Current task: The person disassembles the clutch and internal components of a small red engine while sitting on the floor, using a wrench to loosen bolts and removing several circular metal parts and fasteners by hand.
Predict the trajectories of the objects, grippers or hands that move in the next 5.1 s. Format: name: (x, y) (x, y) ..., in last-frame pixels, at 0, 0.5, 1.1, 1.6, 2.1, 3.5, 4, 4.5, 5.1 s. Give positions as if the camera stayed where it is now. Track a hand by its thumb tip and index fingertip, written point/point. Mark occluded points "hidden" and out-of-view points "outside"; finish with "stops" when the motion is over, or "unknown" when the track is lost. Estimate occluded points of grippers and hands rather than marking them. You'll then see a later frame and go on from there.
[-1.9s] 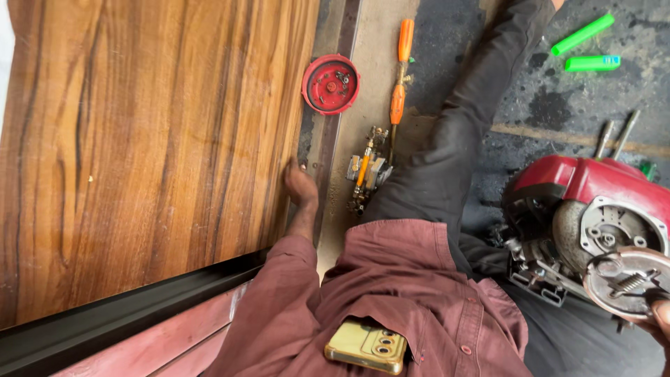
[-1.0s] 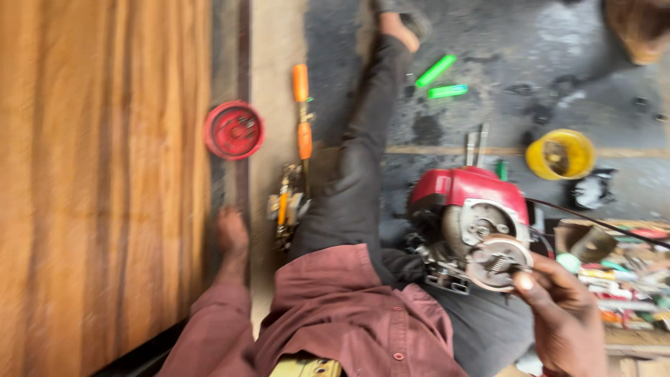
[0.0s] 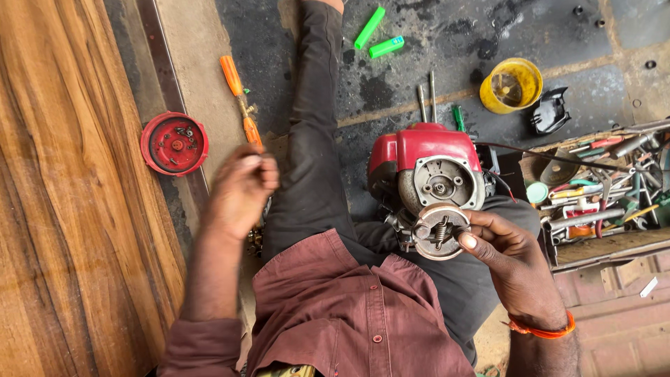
round metal clutch with spring: (441, 231) (454, 232) (454, 225) (456, 225) (451, 218) (436, 206) (429, 215) (401, 303) (397, 310)
left hand: (251, 161)/(256, 153) (394, 170)/(406, 168) (397, 184)/(411, 179) (391, 187)/(408, 184) (408, 205)/(422, 193) (413, 200)/(417, 172) (412, 208)/(407, 169) (407, 290)/(434, 229) (403, 301)/(424, 221)
right hand: (467, 240)/(459, 218) (480, 241)/(473, 220) (482, 234)/(476, 213) (483, 234)/(477, 213) (478, 228)/(472, 207) (458, 223)/(459, 202) (450, 229)/(453, 210) (439, 228)/(380, 246) (403, 277)/(399, 265)

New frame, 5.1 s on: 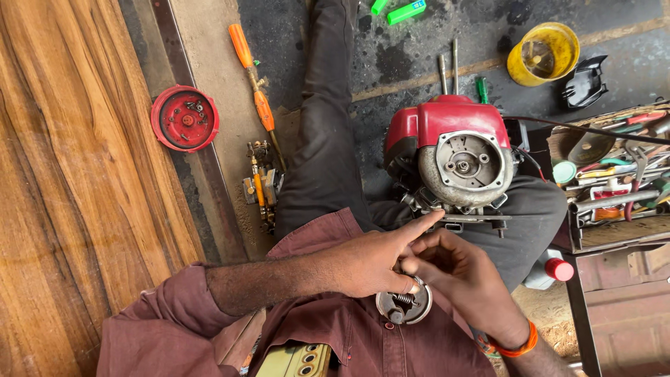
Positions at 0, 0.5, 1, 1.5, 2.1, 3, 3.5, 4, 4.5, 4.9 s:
round metal clutch with spring: (404, 298) (398, 304) (395, 286) (431, 171) (448, 156) (455, 148) (447, 145) (437, 99) (441, 95) (435, 64)
small red engine: (450, 159) (450, 159) (450, 159) (450, 159) (450, 159) (450, 159) (450, 159) (450, 159) (454, 177) (445, 149)
left hand: (410, 290)/(434, 208) (408, 295)/(421, 213) (399, 272)/(410, 207) (412, 153)/(424, 133) (432, 136)/(440, 122) (439, 141)/(442, 116) (436, 140)/(433, 118) (439, 110)/(424, 74) (451, 107)/(434, 75) (443, 76)/(427, 44)
right hand: (411, 266)/(407, 254) (405, 277)/(401, 256) (454, 253)/(455, 243) (495, 204)/(483, 194) (487, 182)/(472, 169) (471, 175)/(473, 159) (459, 169)/(463, 153) (485, 158)/(486, 136) (468, 202)/(448, 195) (455, 174)/(443, 171)

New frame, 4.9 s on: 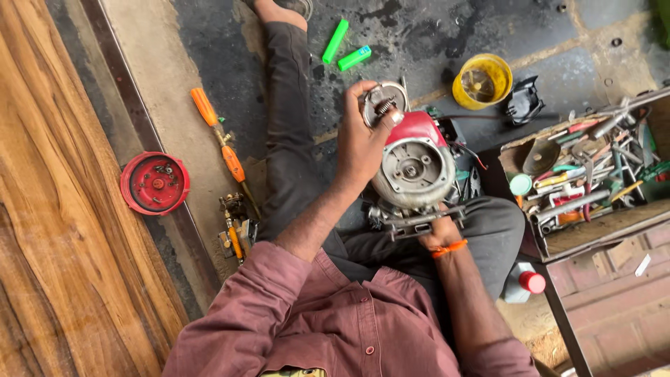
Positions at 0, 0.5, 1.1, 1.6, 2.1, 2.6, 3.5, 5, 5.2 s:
round metal clutch with spring: (384, 105) (362, 95) (401, 111) (409, 133) (406, 139) stops
small red engine: (414, 173) (402, 158) stops
left hand: (394, 114)/(374, 88) (376, 101)/(356, 79) (398, 113)/(384, 97) (395, 133)/(392, 135) (393, 139)/(381, 141) (396, 141)/(373, 150) (400, 144)/(379, 145) (397, 147)/(390, 123) (400, 146)/(393, 125)
right hand: (427, 194)/(416, 192) (460, 171)/(456, 168) (432, 120)/(428, 118) (439, 118)/(430, 124) (421, 132)/(427, 132) (423, 132)/(424, 135) (424, 129)/(425, 132) (430, 123)/(422, 124) (431, 124)/(424, 125)

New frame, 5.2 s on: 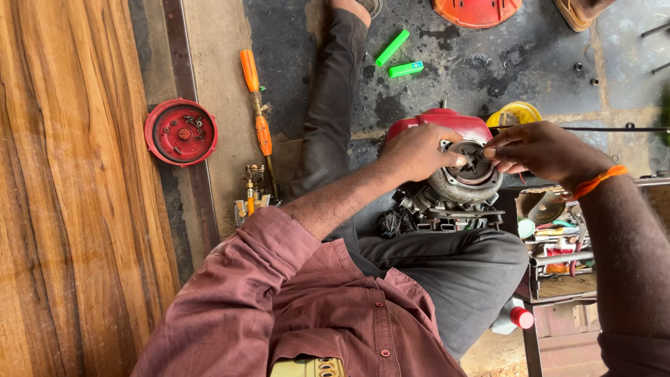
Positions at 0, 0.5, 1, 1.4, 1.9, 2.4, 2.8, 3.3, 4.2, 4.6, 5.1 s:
right hand: (497, 151)/(485, 149) (483, 159)/(492, 151) (490, 153)/(492, 148) (484, 158)/(492, 151) (478, 156)/(502, 157) (483, 149)/(504, 161) (482, 151)/(501, 155) (485, 155)/(497, 146) (483, 159)/(490, 152) (478, 155)/(499, 150) (485, 156)/(500, 150)

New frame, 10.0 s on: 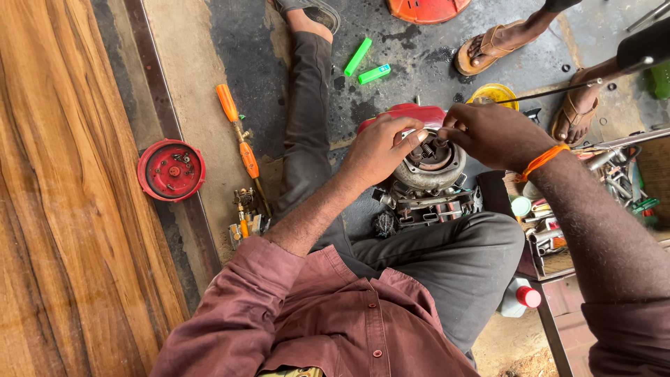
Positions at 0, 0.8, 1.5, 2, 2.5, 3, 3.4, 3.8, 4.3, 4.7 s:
left hand: (424, 137)/(418, 128) (411, 123)/(408, 113) (402, 158)/(388, 140) (419, 154)/(419, 139) (417, 152)/(417, 139) (429, 178)/(405, 135) (436, 171)/(404, 134) (433, 171)/(404, 131) (440, 168)/(408, 131) (439, 169)/(407, 134)
right hand: (439, 138)/(451, 127) (431, 143)/(447, 129) (434, 145)/(449, 130) (436, 140)/(457, 134) (432, 143)/(448, 127) (415, 156)/(418, 142) (415, 153)/(415, 142) (420, 152)/(419, 143) stops

